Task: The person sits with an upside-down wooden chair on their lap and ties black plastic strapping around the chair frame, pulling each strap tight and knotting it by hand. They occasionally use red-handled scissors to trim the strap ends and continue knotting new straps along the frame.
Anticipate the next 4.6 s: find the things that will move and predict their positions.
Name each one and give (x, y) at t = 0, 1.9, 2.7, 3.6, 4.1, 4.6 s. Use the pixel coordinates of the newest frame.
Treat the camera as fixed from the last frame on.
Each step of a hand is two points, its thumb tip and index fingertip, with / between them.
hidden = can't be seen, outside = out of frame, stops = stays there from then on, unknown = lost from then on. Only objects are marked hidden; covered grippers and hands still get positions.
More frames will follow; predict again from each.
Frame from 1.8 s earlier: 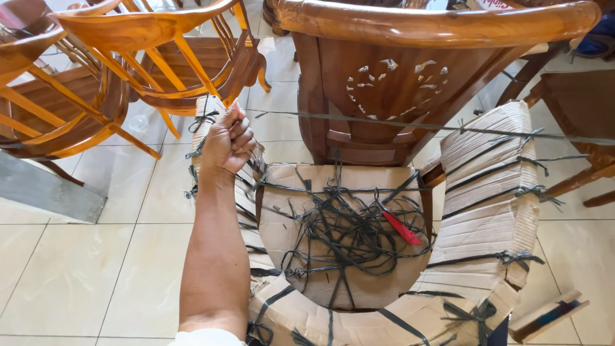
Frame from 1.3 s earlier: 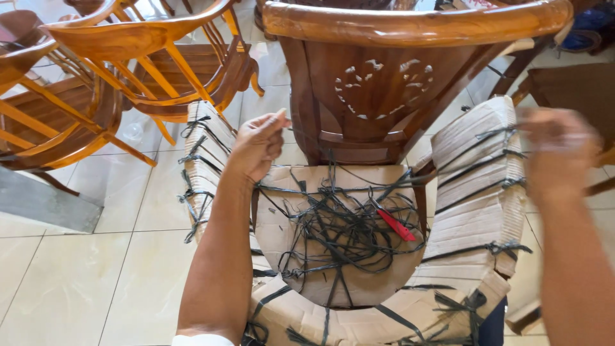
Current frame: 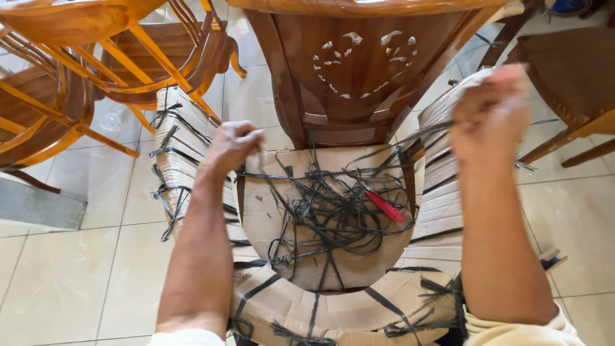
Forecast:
black plastic strap: (404, 142) (562, 253) (401, 231) (510, 198) (491, 172) (492, 177)
left hand: (265, 133)/(268, 140) (350, 183)/(346, 191) (395, 231)/(388, 231) (471, 166)/(468, 174) (488, 190)/(491, 186) (488, 178)/(481, 185)

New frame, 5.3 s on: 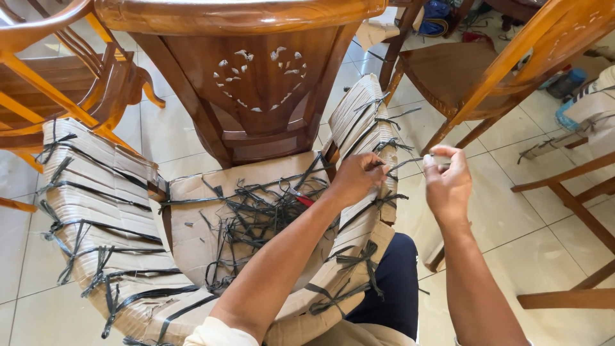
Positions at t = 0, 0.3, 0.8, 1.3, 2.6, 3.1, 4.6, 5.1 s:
black plastic strap: (402, 163) (387, 170) (387, 177) (393, 179) (399, 166) (395, 164) (397, 169) (394, 172)
left hand: (388, 168)/(386, 172) (389, 167)/(391, 170) (390, 166)/(384, 173) (393, 184)/(387, 171) (399, 172)/(396, 170) (398, 167)/(390, 169) (387, 170)/(390, 156) (388, 172)/(388, 166)
right hand: (426, 159)/(430, 153) (392, 179)/(391, 158) (394, 182)/(395, 174) (399, 169)/(397, 175) (408, 154)/(400, 157) (401, 168)/(397, 167) (405, 171)/(397, 170) (398, 168)/(397, 174)

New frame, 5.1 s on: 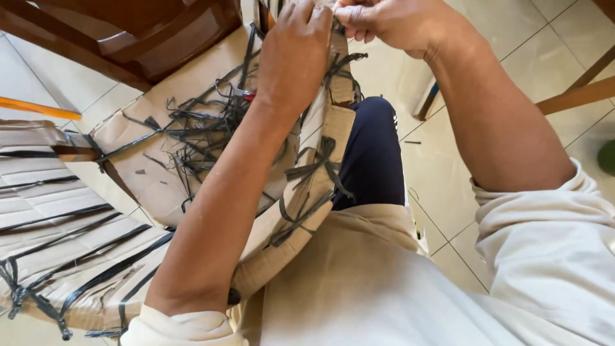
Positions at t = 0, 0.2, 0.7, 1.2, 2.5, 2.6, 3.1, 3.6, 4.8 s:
black plastic strap: (335, 19) (341, 21) (351, 29) (347, 10) (291, 55) stops
black plastic strap: hidden hidden hidden hidden hidden (220, 125) (156, 100) outside (39, 122)
left hand: (328, 23)/(324, 11) (330, 32)/(330, 13) (333, 33)/(333, 17) (334, 34)/(327, 17) (84, 79)/(82, 82) (87, 76)/(83, 79) (130, 85)/(121, 86) outside outside
right hand: (342, 10)/(343, 21) (346, 7)/(346, 22) (348, 9)/(346, 18) outside/(364, 7) (226, 128)/(226, 130) (233, 135)/(234, 133) (190, 107)/(193, 108) outside (49, 156)/(87, 137)

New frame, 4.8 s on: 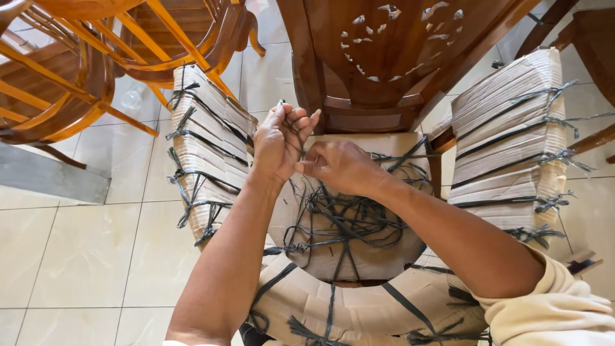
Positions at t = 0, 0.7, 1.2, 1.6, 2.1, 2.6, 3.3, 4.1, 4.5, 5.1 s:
red-handled cutter: (402, 195) (402, 195) (402, 195) (402, 195) (402, 195) (402, 195) (395, 170) (385, 169) (383, 166) (399, 168)
black plastic strap: (299, 144) (300, 135) (325, 118) (324, 131) (328, 131) (302, 133) (300, 143) (320, 116) (327, 122) (342, 126)
left hand: (279, 106)/(287, 111) (282, 102)/(295, 105) (293, 113)/(285, 102) (321, 126)/(324, 125) (307, 119)/(310, 127) (303, 114)/(311, 122) (301, 106)/(310, 110) (318, 125)/(314, 113) (325, 129)/(319, 120) (334, 142)/(331, 132)
right hand: (297, 170)/(315, 167) (305, 156)/(302, 148) (329, 125)/(328, 140) (329, 128)/(330, 143) (357, 144)/(360, 154) (393, 180)/(400, 180) (382, 165)/(391, 155) (349, 157)/(354, 160) (349, 153)/(355, 157) (352, 149)/(359, 153)

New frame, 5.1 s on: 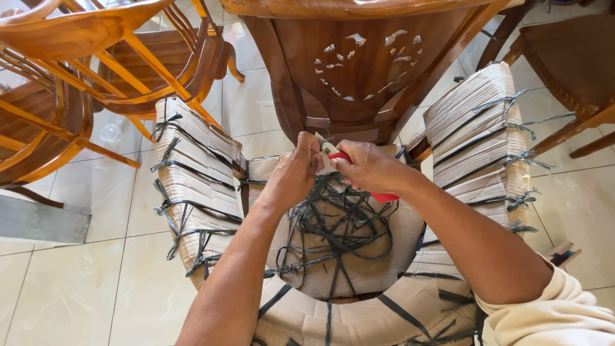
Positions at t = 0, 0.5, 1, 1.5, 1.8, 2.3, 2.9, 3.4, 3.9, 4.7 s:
red-handled cutter: (352, 169) (354, 178) (339, 201) (308, 236) stops
black plastic strap: (320, 140) (314, 145) (238, 114) (240, 139) (244, 141) (217, 170) (270, 256) (263, 226) (164, 220) (203, 171)
left hand: (315, 156)/(311, 147) (303, 148)/(299, 137) (235, 124)/(234, 124) (228, 117)/(229, 125) (217, 123)/(221, 125) (147, 227)/(158, 230) (243, 260)/(250, 258) (219, 247)/(226, 246) (125, 213)/(145, 215) (182, 160)/(187, 163)
right hand: (331, 161)/(339, 165) (341, 155)/(344, 162) (345, 198)/(355, 198) (345, 210)/(351, 204) (242, 157)/(238, 128) (269, 157)/(268, 169) (276, 257)/(274, 258) (268, 221)/(275, 230) (273, 182)/(282, 189) (208, 160)/(213, 156)

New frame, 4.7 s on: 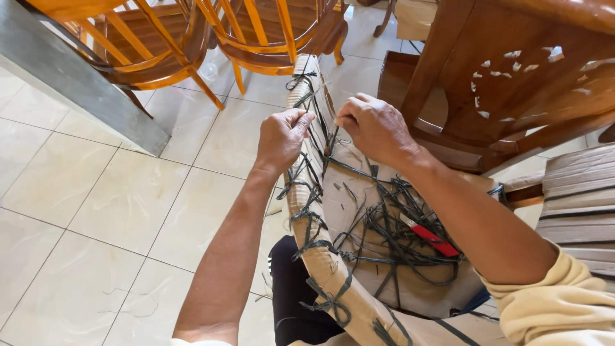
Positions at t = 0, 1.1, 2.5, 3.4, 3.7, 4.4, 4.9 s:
black plastic strap: (327, 130) (298, 102) (293, 111) (307, 120) (301, 122) (297, 132) (303, 115)
left hand: (312, 113)/(312, 117) (297, 100)/(299, 110) (290, 109)/(290, 122) (306, 123)/(306, 123) (299, 117)/(301, 121) (291, 128)/(284, 118) (287, 126)/(294, 114)
right hand: (339, 121)/(343, 119) (305, 109)/(304, 95) (296, 106)/(296, 114) (311, 108)/(315, 115) (303, 113)/(298, 116) (306, 135)/(308, 145) (314, 119)/(304, 118)

